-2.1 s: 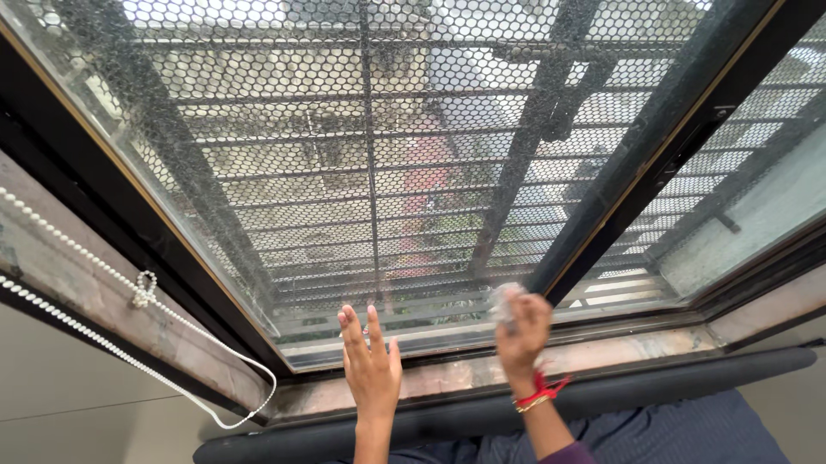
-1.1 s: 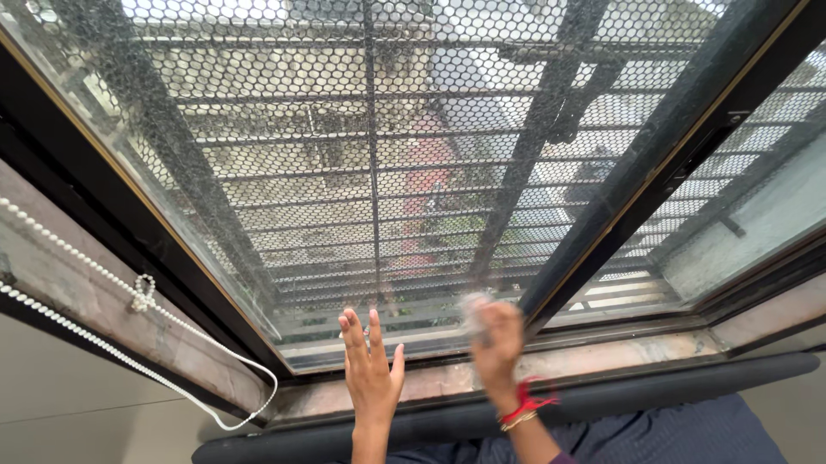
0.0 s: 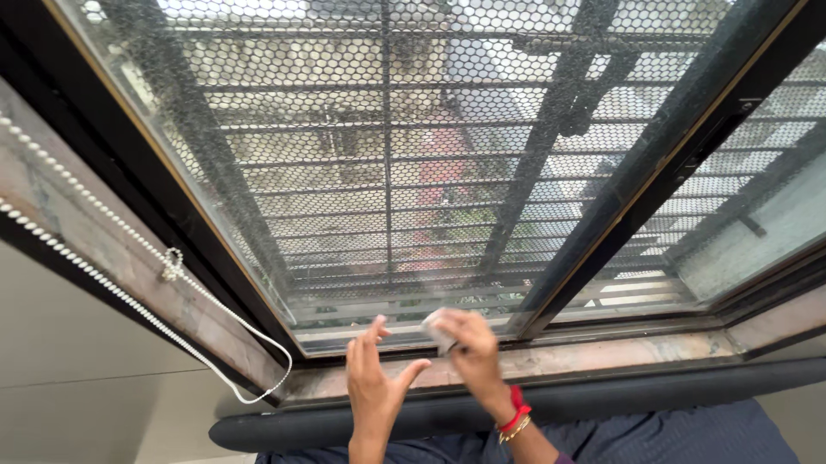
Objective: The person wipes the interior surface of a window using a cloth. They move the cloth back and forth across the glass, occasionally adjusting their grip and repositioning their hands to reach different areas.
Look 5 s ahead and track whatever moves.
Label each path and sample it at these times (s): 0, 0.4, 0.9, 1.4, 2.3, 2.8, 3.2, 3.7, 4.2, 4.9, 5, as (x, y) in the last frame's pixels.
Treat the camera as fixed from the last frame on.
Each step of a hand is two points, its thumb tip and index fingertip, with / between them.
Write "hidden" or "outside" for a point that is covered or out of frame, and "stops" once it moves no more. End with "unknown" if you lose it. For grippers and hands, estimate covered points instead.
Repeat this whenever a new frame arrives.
small grey cloth: (438, 330) (409, 324) (401, 324) (402, 313) (294, 339) (296, 345) (315, 342) (336, 347) (365, 349) (395, 346) (450, 342)
left hand: (424, 362)/(379, 319) (393, 360)/(367, 339) (398, 360)/(386, 343) (404, 325)/(405, 311) (310, 341)/(295, 333) (308, 346)/(291, 336) (329, 346)/(316, 331) (341, 356)/(331, 347) (371, 356)/(356, 349) (403, 348)/(393, 349) (453, 353)/(445, 340)
right hand: (455, 343)/(438, 318) (430, 337)/(411, 314) (408, 343)/(400, 311) (450, 335)/(440, 320) (453, 328)/(447, 313) (453, 328)/(447, 313) (458, 328)/(451, 314) (456, 329)/(450, 318) (457, 326)/(451, 315) (464, 365)/(460, 352) (468, 363)/(465, 347)

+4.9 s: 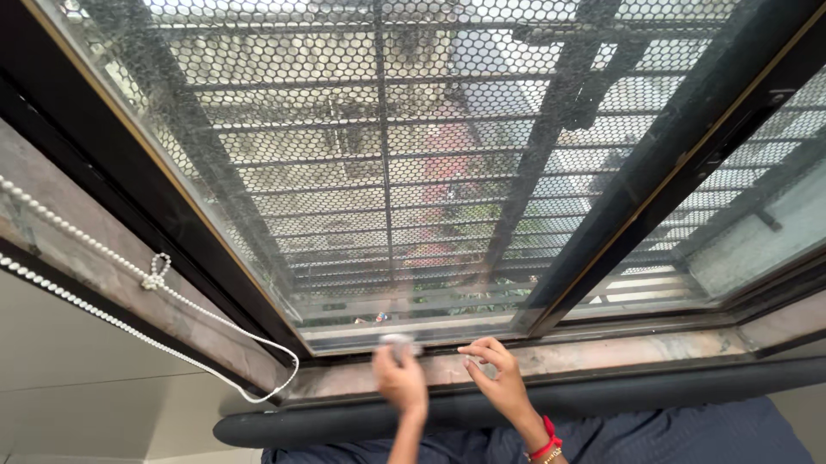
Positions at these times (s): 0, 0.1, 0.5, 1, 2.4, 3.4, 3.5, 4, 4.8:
small grey cloth: (398, 345) (452, 340) (443, 350) (432, 362) (542, 307) (541, 287) (530, 289) (522, 303) (559, 280)
left hand: (405, 348)/(396, 348) (455, 351)/(447, 338) (446, 356)/(426, 340) (422, 365)/(413, 343) (426, 348)/(415, 330) (410, 311)/(427, 292) (411, 311)/(426, 292) (413, 311)/(427, 292) (398, 313)/(425, 293)
right hand: (466, 364)/(461, 351) (470, 362)/(467, 345) (536, 330)/(587, 305) (534, 325)/(577, 299) (538, 312)/(554, 308) (535, 300)/(546, 283) (527, 305)/(534, 287) (516, 313)/(523, 296) (546, 287)/(566, 278)

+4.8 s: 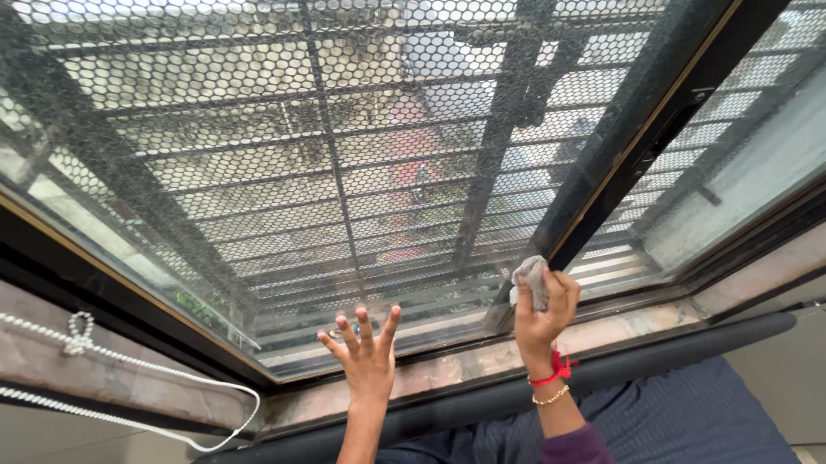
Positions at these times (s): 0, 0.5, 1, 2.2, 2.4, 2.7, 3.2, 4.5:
small grey cloth: (530, 280) (508, 291) (456, 314) (457, 317) (519, 292) (447, 304) (438, 306) (373, 298)
left hand: (373, 330)/(397, 308) (385, 327)/(396, 309) (386, 330)/(397, 309) (377, 332)/(394, 311) (374, 332)/(394, 311) (365, 337)/(395, 311) (386, 334)/(401, 312) (315, 347)/(312, 327)
right hand: (518, 287)/(537, 277) (505, 304)/(517, 287) (464, 329)/(448, 315) (461, 332)/(454, 310) (512, 294)/(528, 278) (452, 318)/(448, 300) (449, 314)/(450, 297) (386, 309)/(367, 299)

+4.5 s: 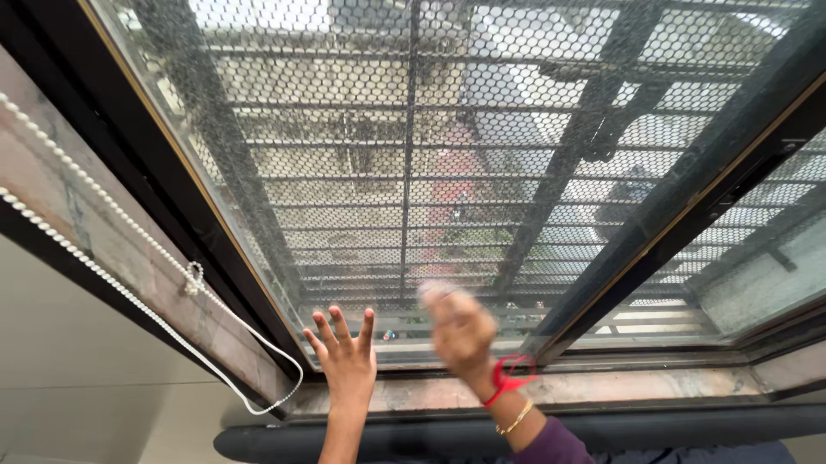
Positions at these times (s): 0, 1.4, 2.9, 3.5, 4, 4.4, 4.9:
small grey cloth: (435, 294) (432, 306) (462, 286) (561, 302) (480, 280) (598, 295) (581, 289)
left hand: (361, 335)/(369, 313) (365, 335)/(371, 313) (358, 334)/(370, 312) (353, 336)/(375, 312) (385, 343)/(373, 311) (398, 339)/(374, 303) (386, 335)/(373, 295)
right hand: (444, 307)/(432, 293) (440, 319)/(429, 297) (461, 299)/(461, 283) (549, 298)/(572, 289) (483, 298)/(471, 277) (586, 288)/(613, 287) (564, 288)/(592, 279)

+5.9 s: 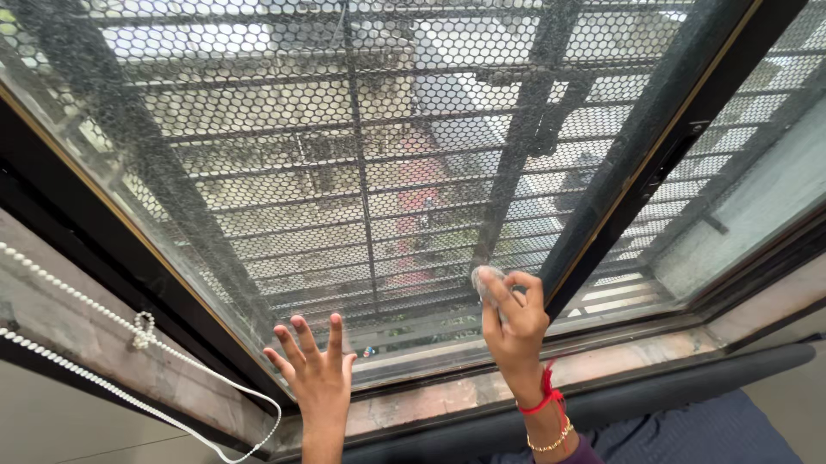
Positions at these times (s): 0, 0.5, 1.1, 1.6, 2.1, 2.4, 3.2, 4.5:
small grey cloth: (487, 282) (493, 276) (498, 272) (489, 282) (492, 271) (482, 280) (501, 287) (442, 316)
right hand: (490, 291)/(485, 269) (495, 288)/(492, 264) (489, 276)/(496, 257) (486, 286)/(485, 265) (488, 275)/(492, 258) (480, 283)/(484, 265) (499, 292)/(507, 274) (448, 328)/(435, 313)

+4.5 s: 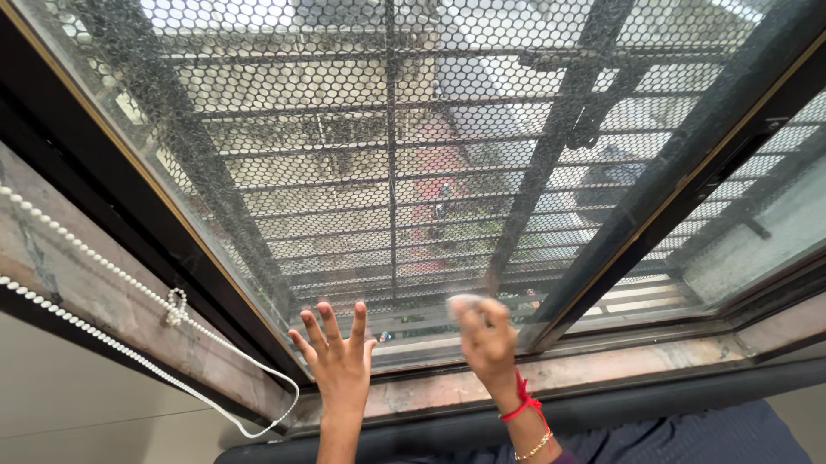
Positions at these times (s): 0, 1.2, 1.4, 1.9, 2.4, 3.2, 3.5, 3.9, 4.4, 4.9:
small grey cloth: (463, 308) (517, 318) (589, 274) (599, 279) (584, 293) (549, 311) (574, 290) (574, 295) (443, 343) (443, 351)
left hand: (377, 340)/(361, 307) (435, 332)/(446, 299) (437, 333)/(446, 300) (442, 340)/(447, 305) (447, 342)/(457, 306) (460, 362)/(437, 319) (452, 371)/(432, 339) (444, 387)/(435, 360) (428, 385)/(413, 361) (456, 389)/(435, 358)
right hand: (468, 320)/(457, 304) (523, 325)/(514, 310) (590, 286)/(594, 270) (593, 297)/(598, 277) (588, 305)/(587, 289) (542, 320)/(553, 297) (567, 292)/(585, 276) (564, 298)/(582, 280) (445, 341)/(443, 322) (450, 350)/(439, 328)

